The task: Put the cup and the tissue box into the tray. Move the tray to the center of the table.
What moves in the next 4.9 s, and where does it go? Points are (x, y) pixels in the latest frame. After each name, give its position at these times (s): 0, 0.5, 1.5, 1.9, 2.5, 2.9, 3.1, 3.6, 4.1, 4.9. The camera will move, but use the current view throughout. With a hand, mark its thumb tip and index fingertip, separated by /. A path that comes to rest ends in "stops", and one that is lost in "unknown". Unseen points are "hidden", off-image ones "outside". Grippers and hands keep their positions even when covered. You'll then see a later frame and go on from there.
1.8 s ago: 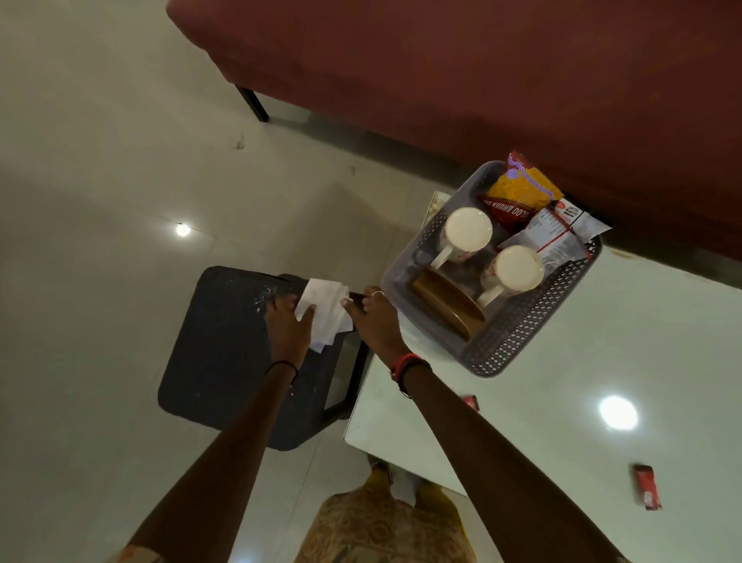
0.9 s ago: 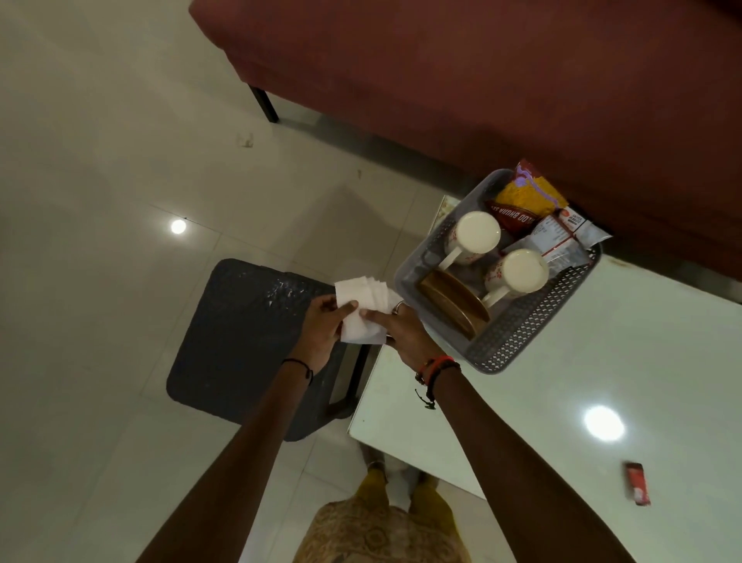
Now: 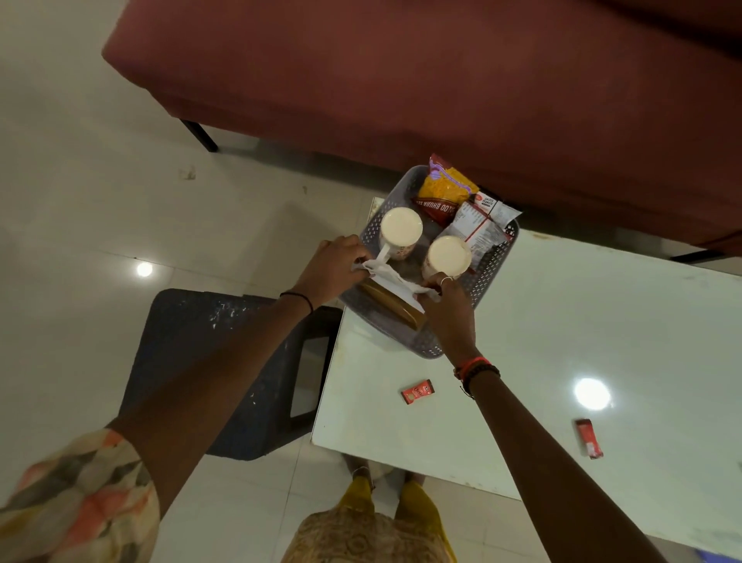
white paper tissues: (395, 282) (400, 293) (397, 290) (394, 296) (389, 304) (392, 335) (401, 354) (438, 439) (597, 483) (675, 375)
grey perforated plastic tray: (429, 262) (429, 262) (423, 260) (426, 268) (430, 281) (445, 324) (460, 348) (511, 432) (655, 493) (708, 389)
left hand: (370, 272)/(368, 262) (375, 272)/(381, 268) (383, 307)/(360, 304) unknown
right hand: (419, 293)/(421, 288) (432, 306)/(430, 304) (497, 202)/(493, 190) unknown

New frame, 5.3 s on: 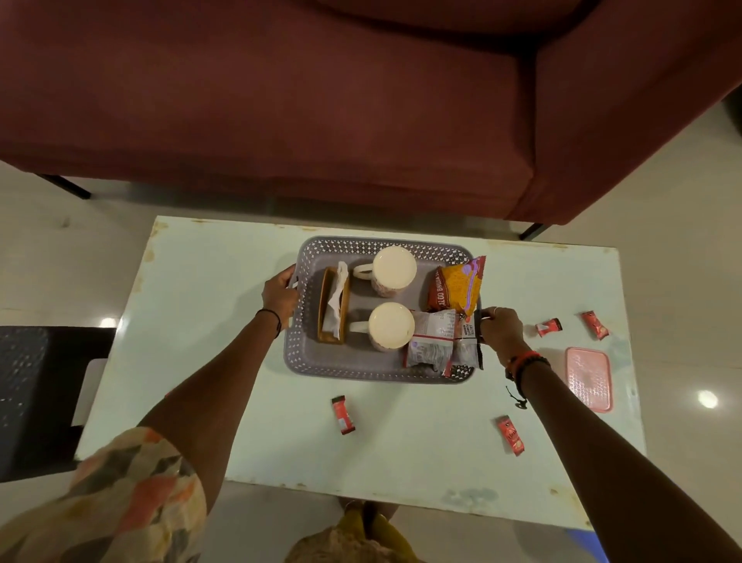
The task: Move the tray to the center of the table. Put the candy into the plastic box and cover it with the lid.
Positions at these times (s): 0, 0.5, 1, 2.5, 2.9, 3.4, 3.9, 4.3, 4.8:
pink plastic lid: (589, 378) (589, 378) (589, 378) (589, 378) (582, 379) (583, 378) (586, 380) (599, 387) (616, 459)
left hand: (310, 283)/(303, 270) (311, 292)/(308, 278) (313, 292)/(311, 280) (586, 417)/(557, 358) (595, 421)/(571, 345) (594, 413)/(570, 344) (589, 414)/(568, 344) (579, 417)/(558, 342) (540, 424)/(520, 378)
right hand: (484, 325)/(472, 322) (482, 327)/(472, 325) (481, 339)/(473, 334) (606, 387)/(616, 357) (594, 384)/(598, 348) (593, 382)/(600, 349) (595, 382)/(604, 347) (620, 377)/(624, 367) (621, 482)/(627, 474)

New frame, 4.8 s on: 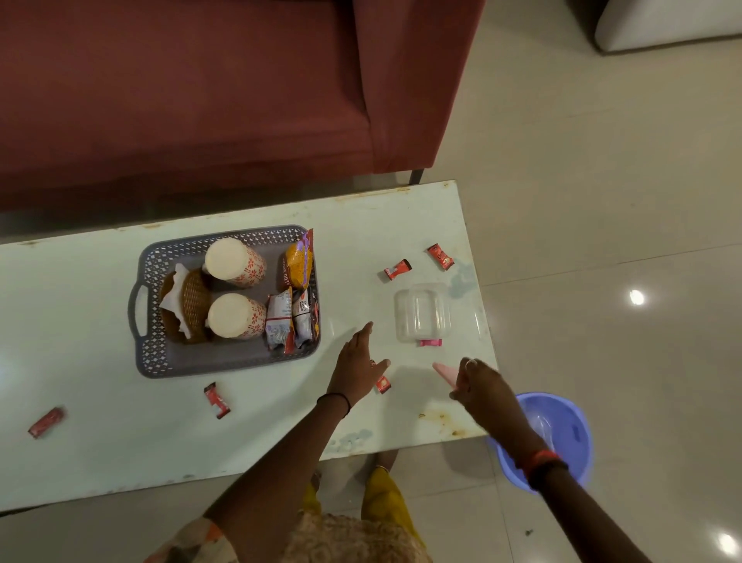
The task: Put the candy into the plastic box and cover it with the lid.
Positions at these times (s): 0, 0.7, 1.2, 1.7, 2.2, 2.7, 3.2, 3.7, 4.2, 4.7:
pink plastic lid: (446, 374) (442, 389) stops
red wrapped candy: (217, 400) (217, 400) (212, 396) (230, 398) (359, 383) (423, 306) (430, 311) stops
red wrapped candy: (381, 383) (381, 383) (363, 369) (391, 348) (430, 320) stops
red wrapped candy: (397, 269) (397, 269) (397, 269) (397, 269) (397, 269) (397, 269) (400, 269) (399, 269) (404, 275) (425, 297)
pink wrapped candy: (429, 342) (429, 342) (429, 342) (429, 342) (429, 342) (431, 344) (462, 345) (440, 308) (435, 290) (435, 290)
left hand: (387, 361)/(369, 323) (295, 390)/(299, 378) (228, 401)/(202, 405) (246, 408)/(233, 406) (366, 396)/(353, 382) (425, 319)/(419, 299) (399, 277)/(395, 268) (397, 279)/(390, 265) (401, 285)/(398, 274) (423, 311)/(406, 287)
right hand: (453, 392)/(456, 384) (400, 384)/(389, 367) (374, 385)/(360, 364) (403, 355)/(400, 348) (461, 328)/(457, 317) (418, 345)/(444, 338) (457, 342)/(459, 343) (434, 310)/(436, 301) (461, 263)/(457, 252) (448, 266)/(448, 255)

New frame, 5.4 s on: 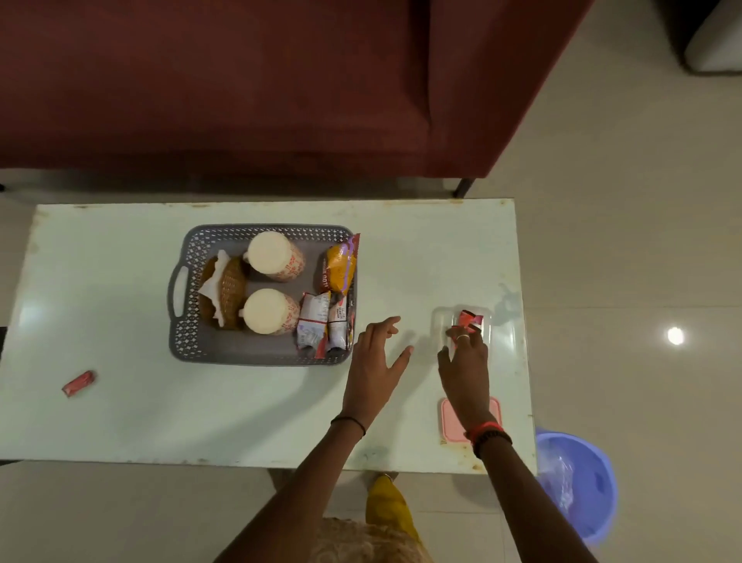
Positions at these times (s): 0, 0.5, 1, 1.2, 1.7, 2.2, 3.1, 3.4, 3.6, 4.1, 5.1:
pink plastic lid: (466, 420) (466, 420) (466, 420) (466, 420) (466, 420) (466, 420) (475, 415) (515, 385) (503, 359) (453, 350) (454, 348)
clear plastic box: (464, 331) (464, 331) (464, 331) (464, 331) (464, 331) (464, 331) (460, 335) (453, 344) (452, 347) stops
red wrapped candy: (79, 382) (79, 382) (82, 380) (86, 380) (200, 392) (437, 343) hidden hidden hidden hidden hidden
left hand: (411, 345)/(399, 319) (63, 385)/(67, 369) (74, 398)/(67, 380) (74, 392)/(66, 388) (202, 405)/(197, 393) (435, 354)/(432, 341) (449, 331)/(442, 319) (441, 339)/(436, 326) (440, 342)/(434, 328) (437, 337)/(432, 324) (443, 328)/(449, 309)
right hand: (446, 349)/(451, 335) (368, 384)/(367, 371) (358, 368)/(363, 358) (357, 370)/(360, 360) (398, 367)/(394, 355) (469, 379)/(461, 368) (491, 426)/(500, 400) (523, 394)/(531, 394) (497, 367)/(505, 368) (445, 369)/(452, 357) (473, 360)/(475, 326)

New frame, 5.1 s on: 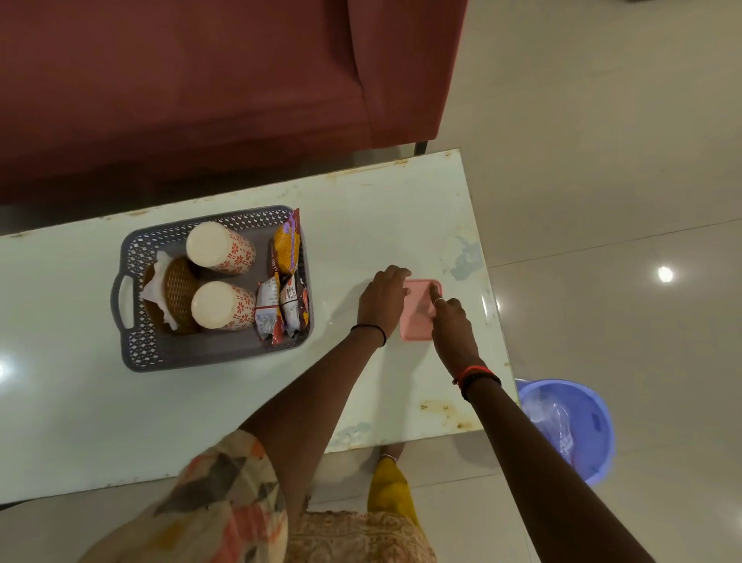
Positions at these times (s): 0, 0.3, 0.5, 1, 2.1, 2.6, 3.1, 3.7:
pink plastic lid: (419, 309) (420, 308) (421, 306) (420, 307) (421, 311) (423, 309) (391, 291) (331, 262)
clear plastic box: (415, 312) (417, 312) (418, 311) (417, 312) (415, 315) (418, 314) (390, 297) (333, 270)
left hand: (404, 291)/(409, 271) (416, 348)/(412, 296) (408, 322)/(412, 291) (409, 317)/(411, 284) (401, 323)/(397, 320) (414, 319)/(412, 335) (398, 320)/(395, 320) (347, 302)/(339, 292)
right hand: (440, 318)/(438, 283) (439, 328)/(436, 287) (440, 328)/(438, 287) (437, 329)/(435, 291) (447, 290)/(440, 288) (442, 297)/(447, 290) (411, 290)/(416, 283) (362, 276)/(357, 261)

